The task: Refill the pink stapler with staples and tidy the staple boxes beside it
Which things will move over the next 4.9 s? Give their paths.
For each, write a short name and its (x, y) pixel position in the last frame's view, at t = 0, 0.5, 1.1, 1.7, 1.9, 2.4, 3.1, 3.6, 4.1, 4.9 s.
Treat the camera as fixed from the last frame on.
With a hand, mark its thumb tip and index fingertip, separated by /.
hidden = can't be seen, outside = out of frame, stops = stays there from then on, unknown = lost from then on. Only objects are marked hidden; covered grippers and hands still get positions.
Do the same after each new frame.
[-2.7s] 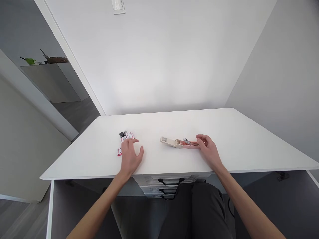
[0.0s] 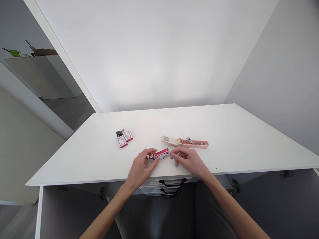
red and white staple box: (161, 154) (165, 151) (167, 150) (165, 151) (164, 152) (164, 153) (130, 147) stops
strip of staples: hidden hidden (161, 158) (161, 159) (161, 159) (161, 159) (161, 159) (161, 159) (169, 153) (191, 140)
left hand: (158, 158)/(157, 152) (156, 158)/(158, 152) (158, 159)/(158, 151) (155, 156)/(156, 154) (157, 156)/(157, 155) (158, 158)/(158, 157) (126, 153)/(121, 146) (154, 152)/(157, 144) (160, 150)/(169, 141) (161, 152)/(169, 145)
right hand: (171, 154)/(170, 156) (178, 151)/(176, 153) (179, 149)/(176, 151) (176, 151)/(173, 144) (174, 154)/(169, 147) (173, 155)/(167, 150) (175, 154)/(172, 154) (165, 161)/(163, 155) (170, 153)/(167, 153) (191, 138)/(191, 139)

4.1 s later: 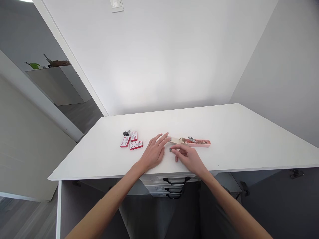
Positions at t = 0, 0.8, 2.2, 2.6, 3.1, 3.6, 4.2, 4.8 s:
pink stapler: (188, 142) (187, 142) (187, 141) (186, 142) (186, 141) (185, 141) (185, 141) (176, 141)
strip of staples: (171, 150) (193, 138) (186, 152) (190, 138) (190, 137) (188, 137) hidden hidden
right hand: (172, 150)/(170, 150) (193, 136)/(193, 137) (191, 150)/(191, 154) (196, 136)/(195, 140) (195, 135)/(194, 139) (191, 136)/(190, 138) (194, 136)/(197, 131) (172, 138)/(172, 135)

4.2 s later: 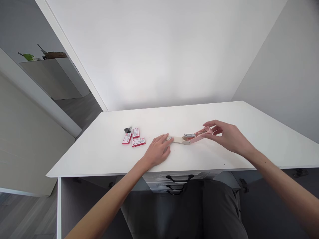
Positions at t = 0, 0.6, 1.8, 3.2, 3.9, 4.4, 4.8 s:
pink stapler: (190, 138) (181, 138) (191, 139) stops
red and white staple box: (139, 142) (139, 142) (143, 141) (209, 145) stops
red and white staple box: (136, 133) (136, 133) (136, 133) (164, 138) (178, 138) (195, 140) (195, 139)
left hand: (169, 147)/(174, 139) (170, 148)/(173, 138) (147, 149)/(146, 139) (161, 147)/(162, 136) (174, 144)/(169, 132) (183, 148)/(182, 131) (184, 149)/(179, 129)
right hand: (202, 133)/(204, 128) (178, 134)/(177, 132) (200, 138)/(196, 141) (199, 139)/(197, 143) (200, 139)/(198, 143) (196, 145)/(194, 142) (196, 146)/(193, 140)

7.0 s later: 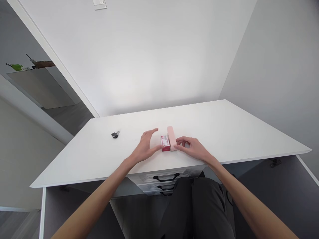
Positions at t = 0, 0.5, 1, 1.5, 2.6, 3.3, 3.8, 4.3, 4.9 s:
pink stapler: (172, 138) (172, 138) (172, 138) (171, 137) (171, 138) (173, 138) (185, 134) (207, 131) (223, 128)
red and white staple box: (166, 150) (166, 150) (166, 150) (166, 150) (166, 150) (168, 151) (181, 147) (202, 143) (218, 140)
red and white staple box: (166, 148) (166, 148) (166, 148) (166, 148) (166, 148) (168, 149) (181, 145) (203, 141) (218, 138)
red and white staple box: (165, 141) (165, 141) (165, 141) (165, 141) (165, 141) (167, 142) (180, 139) (200, 135) (216, 132)
black binder clip: (115, 135) (116, 135) (147, 134) (164, 133) (162, 134) (162, 134) (173, 132) (193, 128) (208, 126)
left hand: (163, 146)/(160, 130) (119, 140)/(114, 131) (142, 143)/(145, 127) (156, 138)/(158, 124) (125, 140)/(124, 133) (127, 142)/(126, 135) (127, 142)/(126, 135) (129, 142)/(127, 135) (130, 142)/(130, 137)
right hand: (176, 146)/(175, 143) (176, 145)/(175, 143) (176, 145)/(175, 143) (176, 145)/(175, 143) (135, 159)/(136, 149) (143, 142)/(152, 133) (155, 138)/(162, 130) (175, 132)/(181, 125) (188, 128)/(193, 123)

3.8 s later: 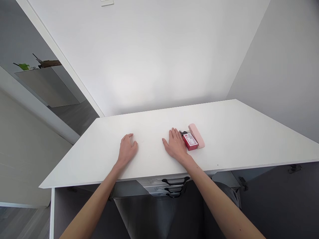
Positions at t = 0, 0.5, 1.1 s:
pink stapler: (197, 135) (220, 132) (237, 130)
red and white staple box: (193, 149) (215, 145) (231, 142)
red and white staple box: (193, 147) (215, 143) (232, 140)
red and white staple box: (190, 140) (213, 136) (229, 134)
black binder clip: (184, 133) (204, 129) (220, 127)
right hand: (164, 139)/(171, 131) (184, 133)/(190, 126) (198, 129)/(203, 124)

